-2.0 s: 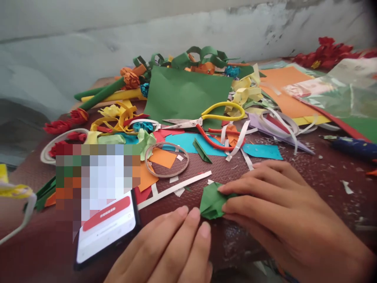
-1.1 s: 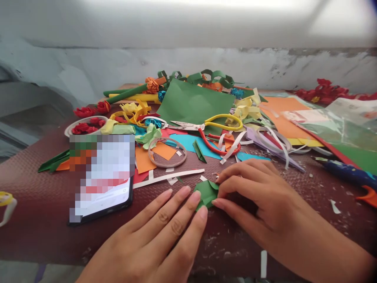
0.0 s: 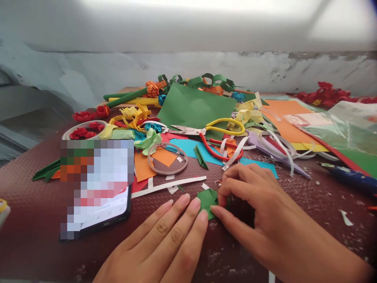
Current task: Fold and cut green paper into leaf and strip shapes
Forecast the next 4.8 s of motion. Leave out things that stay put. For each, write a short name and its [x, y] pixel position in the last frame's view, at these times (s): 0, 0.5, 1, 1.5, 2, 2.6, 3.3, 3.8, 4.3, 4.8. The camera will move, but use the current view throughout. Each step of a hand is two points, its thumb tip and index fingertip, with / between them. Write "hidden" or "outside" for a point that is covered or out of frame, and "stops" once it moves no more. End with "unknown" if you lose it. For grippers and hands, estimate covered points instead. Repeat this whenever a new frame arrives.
small folded green paper piece: [208, 202] [207, 204] [209, 203] [209, 209] [240, 259] [230, 177] [243, 205] [245, 211] [238, 208] [248, 216]
left hand: [204, 267]/[206, 223] [204, 270]/[202, 227] [210, 268]/[206, 222] [205, 227]/[215, 214] [220, 226]/[223, 182] [259, 195]/[234, 171] [259, 196]/[247, 212] [260, 200]/[251, 221] [248, 192]/[235, 214] [254, 203]/[243, 218]
right hand: [216, 205]/[221, 211] [218, 201]/[221, 211] [228, 208]/[217, 209] [222, 216]/[219, 215] [275, 220]/[252, 236] [244, 189]/[241, 187] [252, 194]/[234, 193] [249, 189]/[236, 202] [250, 202]/[233, 194] [264, 205]/[242, 203]

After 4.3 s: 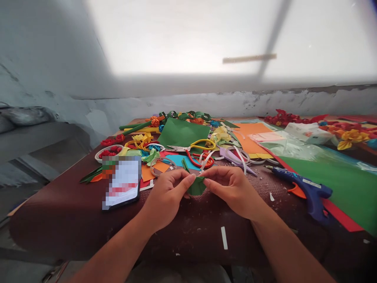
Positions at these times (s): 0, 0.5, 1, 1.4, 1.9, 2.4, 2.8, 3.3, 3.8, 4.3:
small folded green paper piece: [197, 186] [200, 188] [202, 191] [200, 191] [200, 191] [200, 200] [201, 198] [200, 198] stops
left hand: [199, 175]/[197, 190] [201, 180]/[201, 193] [203, 182]/[201, 197] [202, 181]/[199, 193] [200, 181]/[200, 195] [193, 206]/[201, 202] [197, 207]/[201, 204] [192, 209]/[197, 203] [189, 213]/[197, 206] [184, 216]/[195, 210]
right hand: [201, 181]/[196, 181] [204, 179]/[200, 184] [202, 177]/[203, 188] [199, 182]/[200, 187] [199, 180]/[200, 185] [207, 188]/[207, 192] [208, 210]/[202, 205] [208, 207]/[203, 204] [207, 207]/[204, 203] [206, 196]/[209, 203]

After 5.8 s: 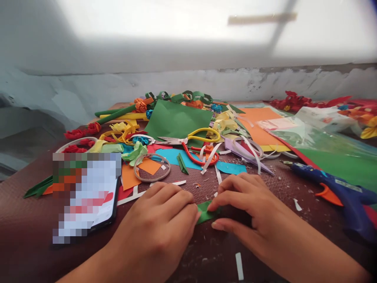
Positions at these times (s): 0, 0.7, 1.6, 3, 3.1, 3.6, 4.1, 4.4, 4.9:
small folded green paper piece: [204, 211] [202, 208] [212, 206] [203, 203] [203, 205] [200, 202] [204, 205] [200, 205] [200, 218]
left hand: [199, 216]/[203, 218] [196, 200]/[197, 205] [202, 211]/[201, 205] [198, 204]/[198, 216] [197, 205]/[196, 215] [188, 195]/[185, 213] [187, 204]/[181, 202] [192, 214]/[188, 218] [202, 227]/[202, 215]
right hand: [215, 219]/[210, 216] [207, 201]/[210, 201] [214, 210]/[203, 203] [213, 218]/[211, 199] [213, 216]/[212, 201] [214, 208]/[214, 203] [216, 203]/[218, 203] [208, 211]/[208, 208] [203, 216]/[204, 215]

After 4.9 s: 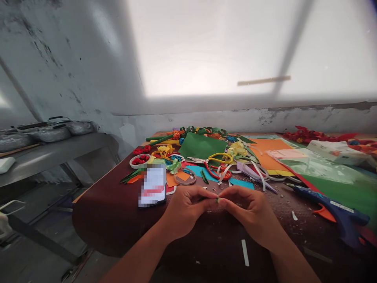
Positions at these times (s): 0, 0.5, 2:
small folded green paper piece: [218, 200] [205, 181] hidden
narrow folded green paper leaf: [204, 177] [204, 177] [185, 161]
left hand: [219, 201]/[219, 199] [184, 195]/[189, 191] [192, 165]/[193, 156]
right hand: [220, 198]/[220, 203] [204, 182]/[205, 185] [191, 166]/[192, 162]

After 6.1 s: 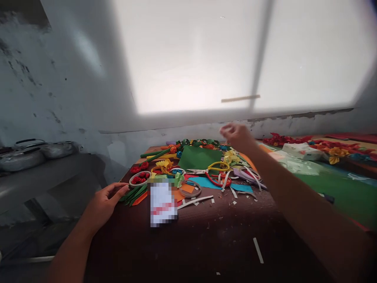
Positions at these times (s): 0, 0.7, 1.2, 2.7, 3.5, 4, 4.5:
green paper sheet: [200, 158] [196, 150] [208, 185] [239, 264] [245, 267] outside [235, 279]
left hand: [128, 185]/[129, 186] [128, 185]/[129, 186] [176, 206]/[185, 188] [251, 267]/outside [244, 270]/[232, 249] [220, 224]/[221, 225] [211, 217]/[214, 219]
right hand: [218, 136]/[219, 132] [210, 142]/[211, 141] [233, 182]/[233, 179] [227, 223]/[217, 213] [227, 225]/[221, 220] [237, 239]/[227, 214] [237, 226]/[235, 222]

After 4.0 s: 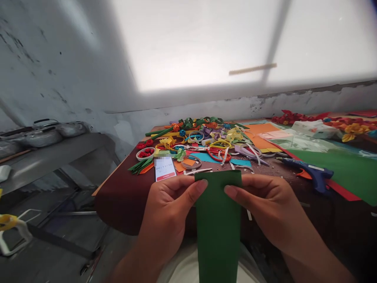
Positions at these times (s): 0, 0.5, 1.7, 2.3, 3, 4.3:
green paper sheet: [219, 228] [218, 222] [246, 186] [219, 191] [224, 198] [221, 208]
left hand: [209, 183]/[211, 186] [202, 179]/[206, 182] [205, 173]/[209, 181] [227, 201]/[221, 215] [232, 212]/[223, 231] unknown
right hand: [224, 196]/[219, 178] [226, 187]/[225, 185] [249, 153]/[228, 165] [225, 178]/[216, 172] [227, 176]/[223, 174] [224, 177]/[212, 175]

